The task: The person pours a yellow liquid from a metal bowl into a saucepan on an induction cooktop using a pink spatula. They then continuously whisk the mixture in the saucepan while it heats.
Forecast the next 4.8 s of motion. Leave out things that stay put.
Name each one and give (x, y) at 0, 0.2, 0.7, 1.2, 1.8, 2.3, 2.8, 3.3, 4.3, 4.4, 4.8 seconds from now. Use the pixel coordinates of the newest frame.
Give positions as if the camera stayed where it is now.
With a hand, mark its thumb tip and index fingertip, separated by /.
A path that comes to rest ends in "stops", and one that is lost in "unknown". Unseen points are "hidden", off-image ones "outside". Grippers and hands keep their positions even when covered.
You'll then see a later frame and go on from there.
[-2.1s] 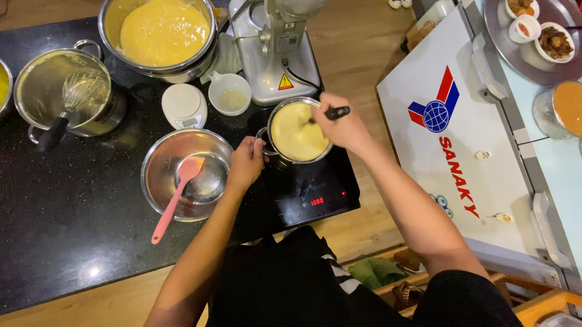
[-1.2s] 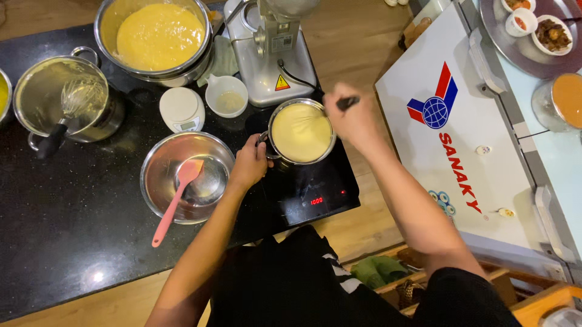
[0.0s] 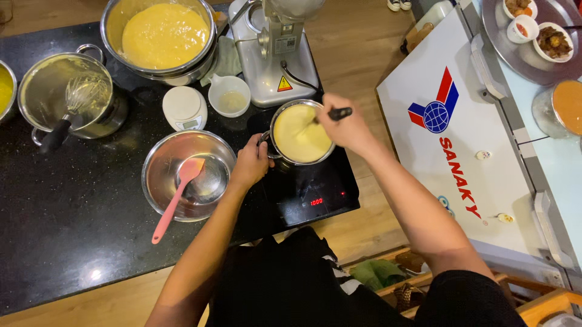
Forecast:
wire whisk with black handle: (318, 120) (324, 114) (319, 119) (326, 123) (347, 129) (346, 122) (346, 123) (346, 122) (334, 118) (330, 130) (326, 120)
left hand: (264, 144)/(266, 138) (264, 144)/(266, 138) (265, 143)/(267, 138) (264, 145)/(266, 139) (264, 144)/(265, 139) (264, 145)/(265, 140) (263, 144)/(265, 139) (264, 144)/(265, 139) (269, 156)/(272, 151) stops
right hand: (321, 111)/(329, 115) (323, 100)/(332, 113) (318, 108)/(328, 116) (325, 111)/(336, 119) (357, 111)/(363, 129) (351, 107)/(358, 120) (351, 113)/(357, 118) (353, 113)/(355, 116) (340, 103)/(346, 113) (332, 120)/(338, 126) (334, 103)/(340, 112)

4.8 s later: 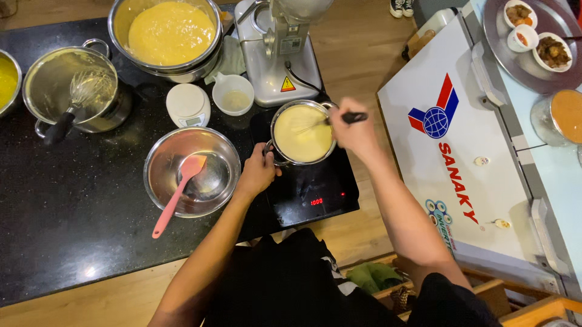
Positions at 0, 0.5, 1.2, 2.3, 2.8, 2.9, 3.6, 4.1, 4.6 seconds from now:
wire whisk with black handle: (329, 121) (330, 124) (333, 121) (336, 131) (341, 122) (328, 123) (329, 124) (330, 128) (327, 135)
left hand: (271, 155)/(273, 151) (270, 154)/(273, 150) (270, 154)/(272, 150) (272, 155)/(274, 151) (271, 154)/(273, 151) (272, 155)/(274, 151) (271, 155)/(273, 152) (272, 157)/(273, 155) (298, 181)/(287, 182)
right hand: (337, 104)/(343, 114) (329, 116)/(339, 126) (337, 107)/(345, 115) (340, 115)/(348, 122) (346, 110)/(354, 118) (334, 111)/(343, 123) (338, 110)/(342, 119) (327, 119)/(338, 129) (330, 127)/(337, 132)

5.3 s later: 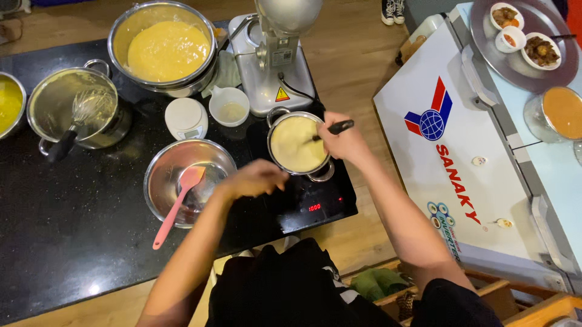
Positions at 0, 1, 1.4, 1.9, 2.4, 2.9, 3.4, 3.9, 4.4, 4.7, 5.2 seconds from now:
wire whisk with black handle: (321, 136) (325, 141) (328, 131) (329, 129) (330, 129) (326, 130) (325, 131) (331, 136) (336, 143) (335, 144) (331, 131)
left hand: (283, 177)/(284, 189) (264, 124)/(268, 123) (262, 150)/(264, 149) (265, 152)/(270, 159) (265, 152)/(270, 159) (266, 150)/(271, 157) stops
right hand: (321, 126)/(330, 131) (325, 132)/(334, 138) (333, 114)/(338, 125) (334, 113)/(339, 123) (335, 113)/(340, 123) (329, 117)/(335, 125) (329, 116)/(336, 126) (331, 126)/(338, 137) (336, 133)/(343, 143) (338, 132)/(343, 142) (334, 118)/(341, 130)

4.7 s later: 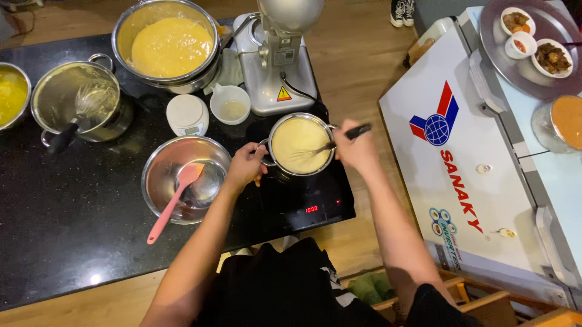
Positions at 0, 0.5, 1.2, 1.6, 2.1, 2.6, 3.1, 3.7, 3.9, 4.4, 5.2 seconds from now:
wire whisk with black handle: (333, 144) (328, 131) (337, 132) (333, 140) (334, 143) (333, 144) (332, 142) (338, 130) (331, 140) (333, 136) (328, 122)
left hand: (265, 149)/(268, 154) (265, 148)/(269, 152) (255, 160)/(255, 165) (256, 172)/(257, 174) (257, 173)/(259, 176) (261, 179)/(262, 184) (256, 188)/(259, 191) (257, 173)/(257, 172) (255, 164)/(257, 164) (262, 161)/(265, 163) (276, 200)/(280, 196)
right hand: (336, 133)/(341, 143) (332, 118)/(339, 130) (336, 116)/(343, 125) (328, 132)/(335, 140) (335, 129)/(339, 140) (335, 132)/(341, 141) (331, 129)/(339, 139) (346, 113)/(353, 124) (337, 127)/(340, 134) (335, 123)/(341, 128) (330, 92)/(328, 110)

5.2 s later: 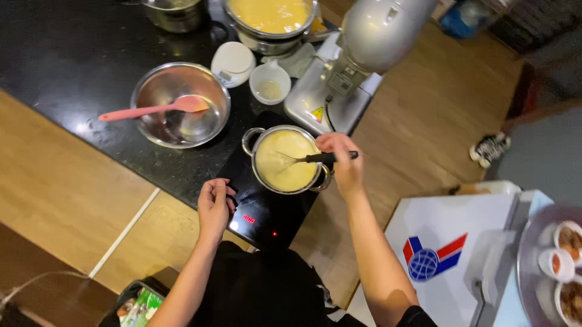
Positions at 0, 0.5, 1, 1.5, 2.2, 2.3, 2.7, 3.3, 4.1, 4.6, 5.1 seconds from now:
wire whisk with black handle: (314, 159) (321, 150) (311, 140) (300, 128) (295, 126) (302, 117) (295, 128) (301, 120) (305, 125) (303, 128) (300, 133)
left hand: (219, 181)/(227, 182) (203, 237)/(212, 233) (214, 252)/(221, 247) (247, 223)/(251, 217) (245, 238)/(249, 230) (248, 233)/(251, 225) (262, 220)/(265, 215) (281, 203)/(273, 200) (275, 203)/(274, 196) (270, 212)/(271, 205) (264, 212)/(267, 205)
right hand: (336, 136)/(324, 150) (348, 101)/(342, 135) (314, 89)/(324, 119) (278, 89)/(304, 109) (278, 96)/(305, 115) (279, 83)/(303, 100) (281, 93)/(305, 116) (278, 87)/(298, 110) (278, 92)/(299, 116) (279, 96)/(302, 117) (278, 100)/(303, 121)

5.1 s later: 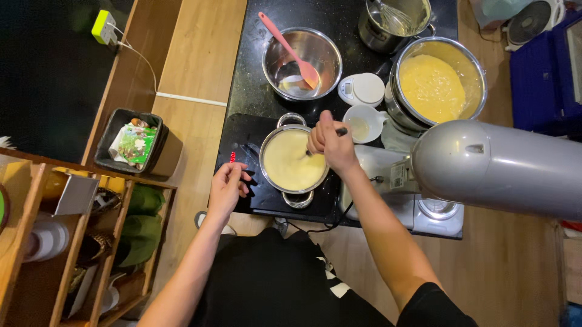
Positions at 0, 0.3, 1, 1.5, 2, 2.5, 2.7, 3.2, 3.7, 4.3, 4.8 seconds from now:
wire whisk with black handle: (315, 149) (320, 150) (328, 137) (330, 142) (327, 149) (320, 156) (309, 159) (313, 156) (321, 149) (327, 139) (327, 139)
left hand: (237, 165)/(245, 167) (238, 165)/(246, 167) (240, 162)/(248, 164) (234, 156)/(242, 159) (234, 140)/(241, 143) (235, 137)/(240, 143) (231, 135)/(238, 140) (221, 136)/(227, 141) (218, 139)/(225, 144) (217, 149)/(225, 153) (218, 153)/(226, 157)
right hand: (330, 111)/(327, 147) (333, 107)/(331, 144) (352, 105)/(341, 136) (357, 104)/(344, 139) (356, 118)/(338, 149) (361, 131)/(338, 163) (350, 132)/(331, 162) (353, 127)/(334, 158) (355, 117)/(338, 147) (362, 112)/(343, 143) (358, 110)/(342, 143)

